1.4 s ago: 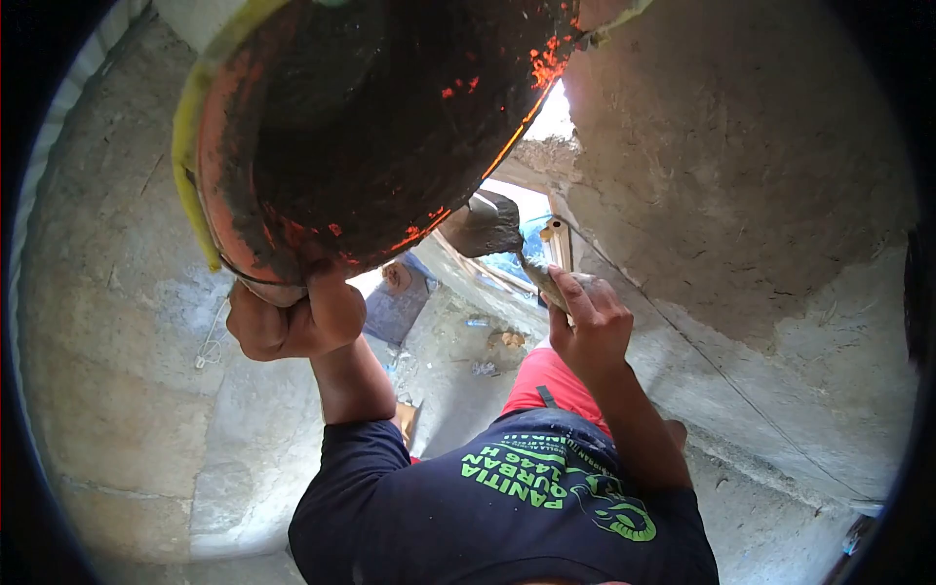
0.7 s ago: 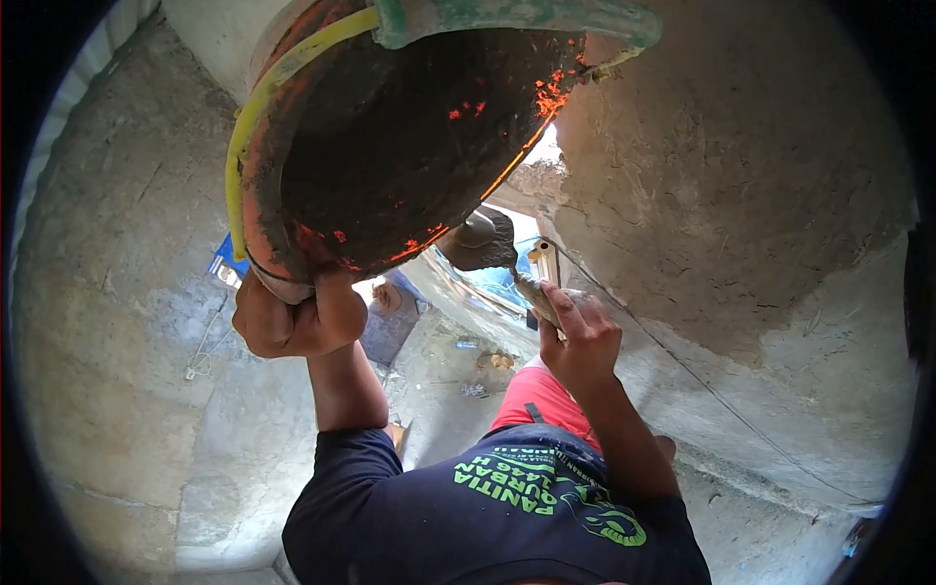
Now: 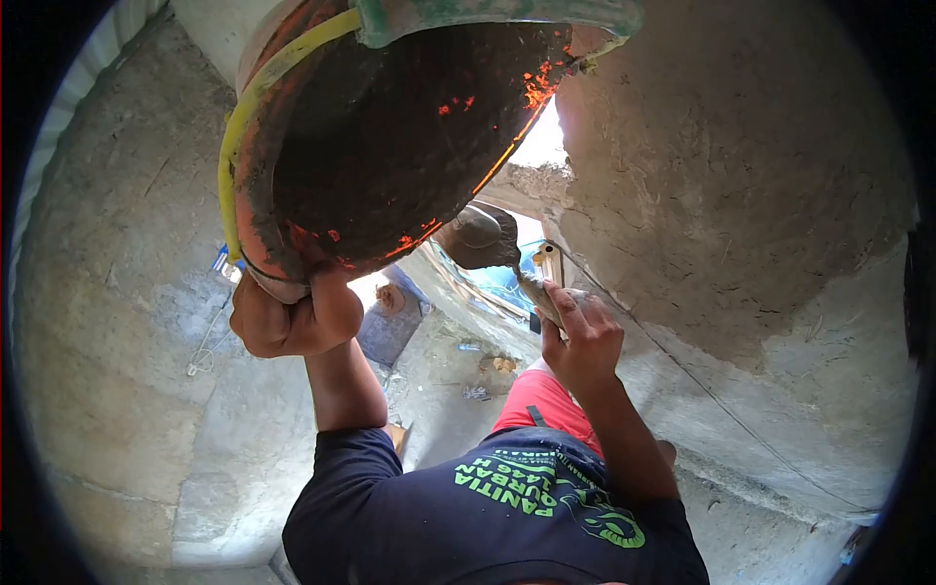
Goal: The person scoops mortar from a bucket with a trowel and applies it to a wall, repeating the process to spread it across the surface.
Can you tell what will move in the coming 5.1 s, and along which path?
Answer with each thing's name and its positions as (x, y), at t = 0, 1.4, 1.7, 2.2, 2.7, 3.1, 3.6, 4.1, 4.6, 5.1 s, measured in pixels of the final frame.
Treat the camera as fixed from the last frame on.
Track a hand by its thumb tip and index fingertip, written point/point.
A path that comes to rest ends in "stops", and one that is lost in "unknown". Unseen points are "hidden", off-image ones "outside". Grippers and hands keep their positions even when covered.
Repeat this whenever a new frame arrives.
orange mortar bucket with yellow handle: (398, 129) (392, 177) (416, 210) (389, 240) (382, 284) (382, 306) (390, 318) (402, 332) (418, 334) (423, 342)
pointed metal trowel: (512, 260) (561, 285) (591, 272) (611, 269) (596, 221) (567, 155) outside outside outside outside
left hand: (307, 262)/(301, 236) (314, 194)/(316, 193) (347, 213)/(349, 215) (333, 252)/(332, 252) (332, 301)/(335, 309) (336, 327)/(340, 334) (342, 339)/(346, 347) (351, 351)/(355, 358) (367, 351)/(370, 359) (379, 355)/(379, 367)
right hand: (548, 313)/(549, 283) (593, 345)/(600, 315) (622, 335)/(629, 303) (643, 325)/(649, 293) (647, 280)/(650, 245) (634, 217)/(636, 169) outside outside/(590, 19) outside outside

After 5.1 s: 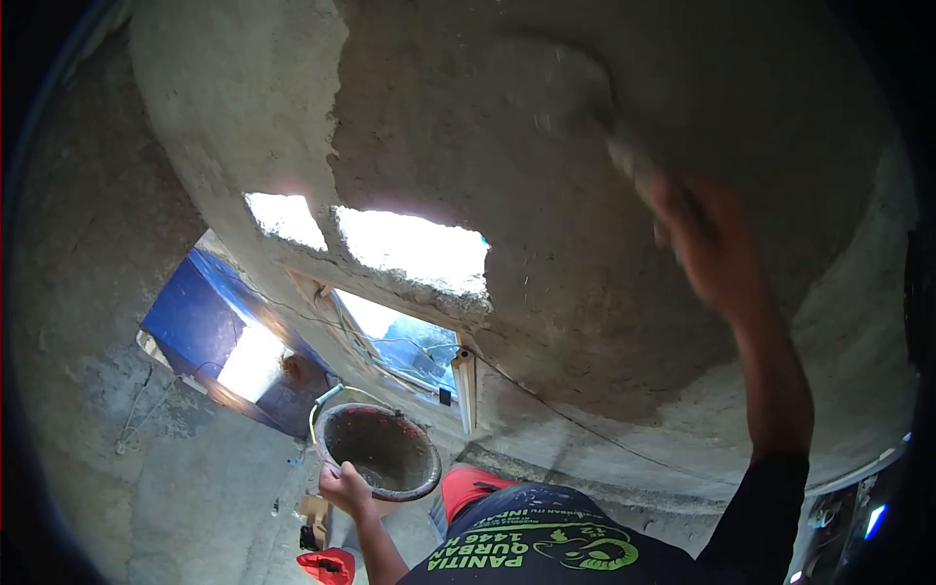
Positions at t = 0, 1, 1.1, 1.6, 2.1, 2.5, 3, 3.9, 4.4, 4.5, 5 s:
orange mortar bucket with yellow handle: (377, 452) (399, 441) (401, 443) (409, 440) (415, 438) (418, 432) (369, 401) (356, 366) (378, 360) (381, 361) (407, 384)
pointed metal trowel: (592, 117) (575, 231) (572, 180) (680, 146) (575, 220) (608, 130) (542, 376) (456, 425) (442, 373) (441, 369) (446, 413)
left hand: (342, 467)/(343, 475) (361, 457)/(362, 461) (365, 455)/(364, 458) (371, 455)/(371, 459) (374, 453)/(372, 460) (378, 440)/(376, 445) (325, 422)/(326, 432) (310, 375)/(314, 391) (345, 397)/(341, 419) (352, 397)/(349, 418) (366, 384)/(357, 400)
right hand: (652, 184)/(667, 231) (632, 273)/(654, 303) (634, 237)/(657, 272) (726, 225)/(704, 240) (627, 273)/(633, 287) (666, 205)/(674, 233) (579, 414)/(580, 409) (506, 433)/(493, 446) (479, 366)/(491, 363) (471, 359)/(486, 352) (483, 389)/(489, 412)

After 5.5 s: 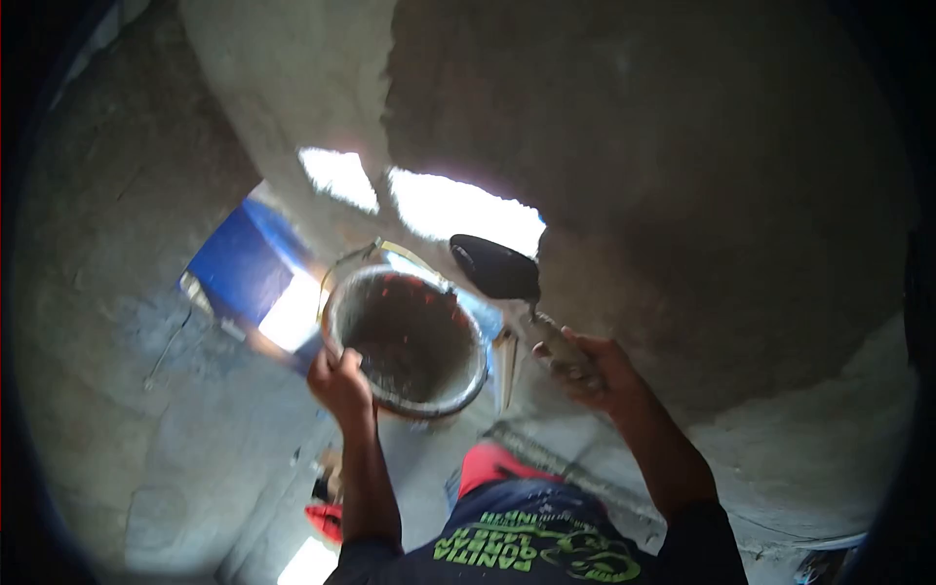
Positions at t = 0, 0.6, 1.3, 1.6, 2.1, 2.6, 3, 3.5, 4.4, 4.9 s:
orange mortar bucket with yellow handle: (405, 341) (460, 378) (449, 379) (448, 386) (453, 387) (441, 375) (407, 336) (407, 325) (456, 336) (395, 341)
pointed metal trowel: (521, 295) (618, 42) (635, 47) (677, 91) (698, 125) (642, 245) (516, 355) (490, 356) (470, 371) (527, 301)
left hand: (349, 356)/(343, 366) (403, 386)/(396, 397) (398, 392)/(391, 405) (400, 395)/(394, 406) (407, 392)/(398, 405) (388, 390)/(383, 401) (358, 371)/(349, 385) (362, 356)/(350, 379) (427, 342)/(410, 357) (337, 352)/(322, 376)
right hand: (570, 329)/(538, 353) (696, 145)/(695, 87) (701, 140)/(682, 73) (761, 208)/(751, 148) (775, 251)/(785, 195) (702, 321)/(693, 280) (586, 373)/(580, 344) (540, 360)/(555, 359) (498, 363)/(521, 373) (588, 332)/(550, 360)

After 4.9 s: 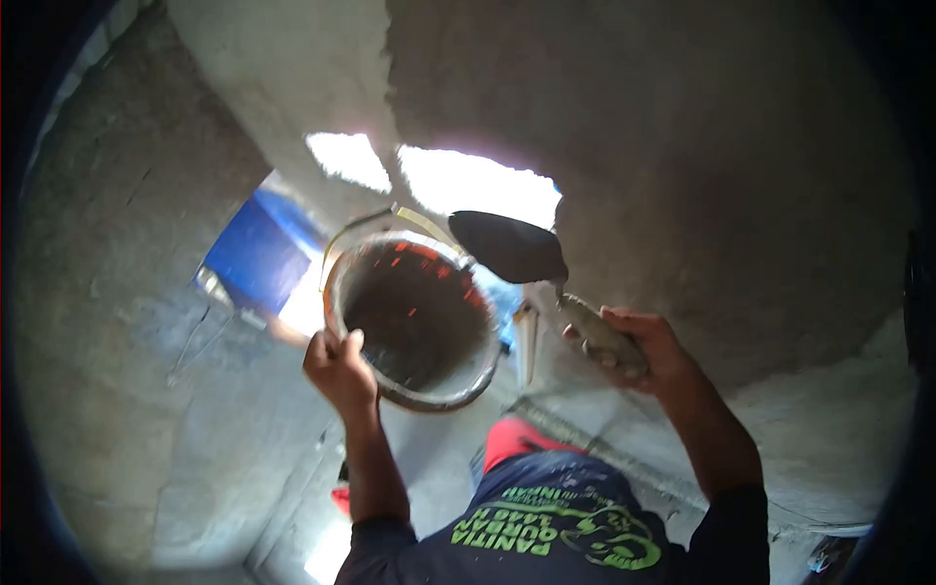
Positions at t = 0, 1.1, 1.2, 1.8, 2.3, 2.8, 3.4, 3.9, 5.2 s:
orange mortar bucket with yellow handle: (411, 320) (477, 357) (478, 356) (480, 363) (488, 358) (475, 364) (500, 362) (509, 372) (425, 376)
pointed metal trowel: (544, 273) (702, 21) (671, 9) (704, 153) (644, 155) (666, 276) (659, 328) (633, 379) (635, 458)
left hand: (352, 335)/(338, 360) (429, 367)/(413, 384) (426, 367)/(411, 385) (426, 372)/(412, 390) (432, 367)/(416, 384) (428, 375)/(414, 391) (454, 366)/(439, 379) (466, 368)/(453, 379) (382, 385)/(378, 404)
right hand: (608, 305)/(570, 334) (787, 139)/(769, 59) (773, 102)/(730, 32) (795, 258)/(763, 199) (731, 243)/(695, 180) (727, 348)/(710, 309) (672, 397)/(648, 370) (638, 441)/(619, 419) (650, 490)/(647, 477)

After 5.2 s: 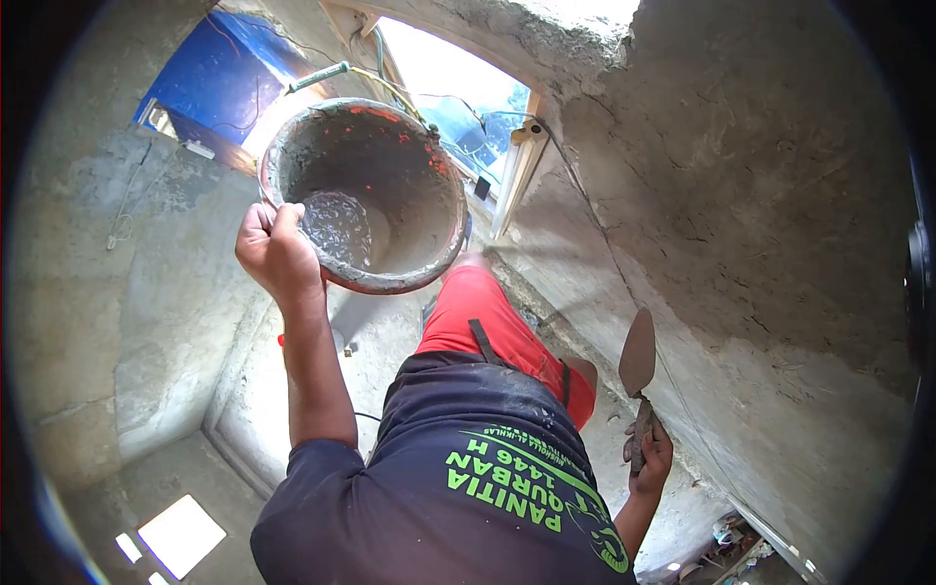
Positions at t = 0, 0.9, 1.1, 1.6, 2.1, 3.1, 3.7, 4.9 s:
orange mortar bucket with yellow handle: (364, 195) (451, 225) (487, 235) (513, 242) (483, 224) outside outside (386, 124)
pointed metal trowel: (639, 380) (584, 328) (534, 278) (515, 259) (464, 252) hidden hidden hidden
left hand: (293, 207)/(281, 240) (375, 227)/(342, 253) (414, 236)/(385, 260) (456, 228)/(426, 240) (444, 188)/(411, 200) unknown
right hand: (650, 433)/(645, 409) (616, 382)/(622, 346) (584, 331)/(593, 292) (541, 277)/(539, 262) (509, 263)/(498, 274) (831, 70)/(774, 45) unknown

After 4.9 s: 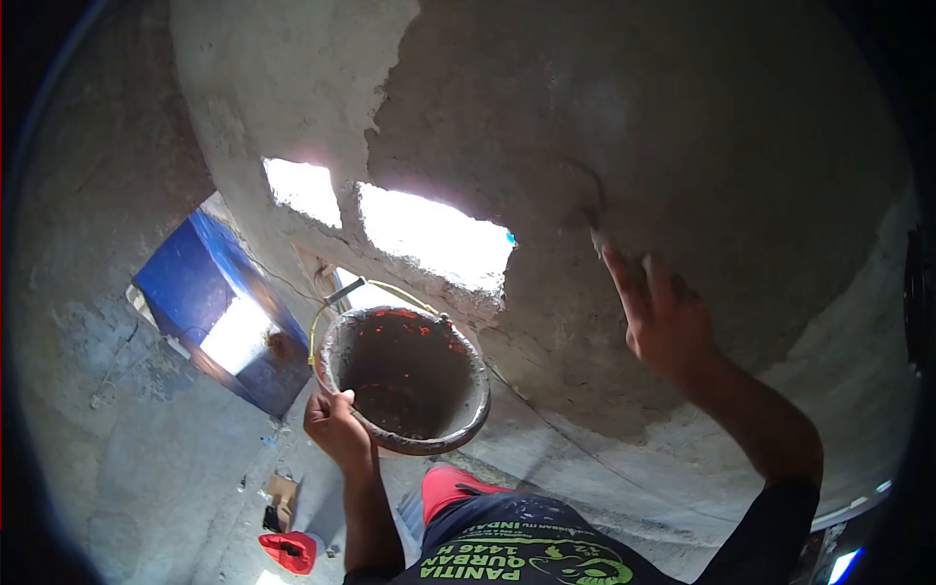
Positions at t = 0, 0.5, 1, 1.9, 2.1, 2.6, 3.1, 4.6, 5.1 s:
orange mortar bucket with yellow handle: (404, 380) (394, 388) (392, 397) (405, 401) (395, 402) (383, 404) (407, 388) (369, 293) (387, 327)
pointed metal trowel: (582, 208) (541, 216) (594, 263) (595, 268) (603, 350) (586, 418) (434, 394) (541, 172) (539, 199)
left hand: (344, 394)/(337, 415) (339, 405)/(331, 428) (337, 412)/(327, 434) (349, 413)/(339, 434) (340, 416)/(330, 437) (331, 416)/(321, 441) (359, 407)/(340, 432) (290, 298)/(289, 331) (324, 336)/(322, 364)
right hand: (634, 286)/(611, 240) (601, 287)/(571, 247) (648, 326)/(626, 290) (645, 339)/(624, 300) (641, 409)/(636, 376) (604, 464)/(585, 452) (482, 409)/(471, 386) (570, 221)/(542, 207) (605, 270)/(566, 220)

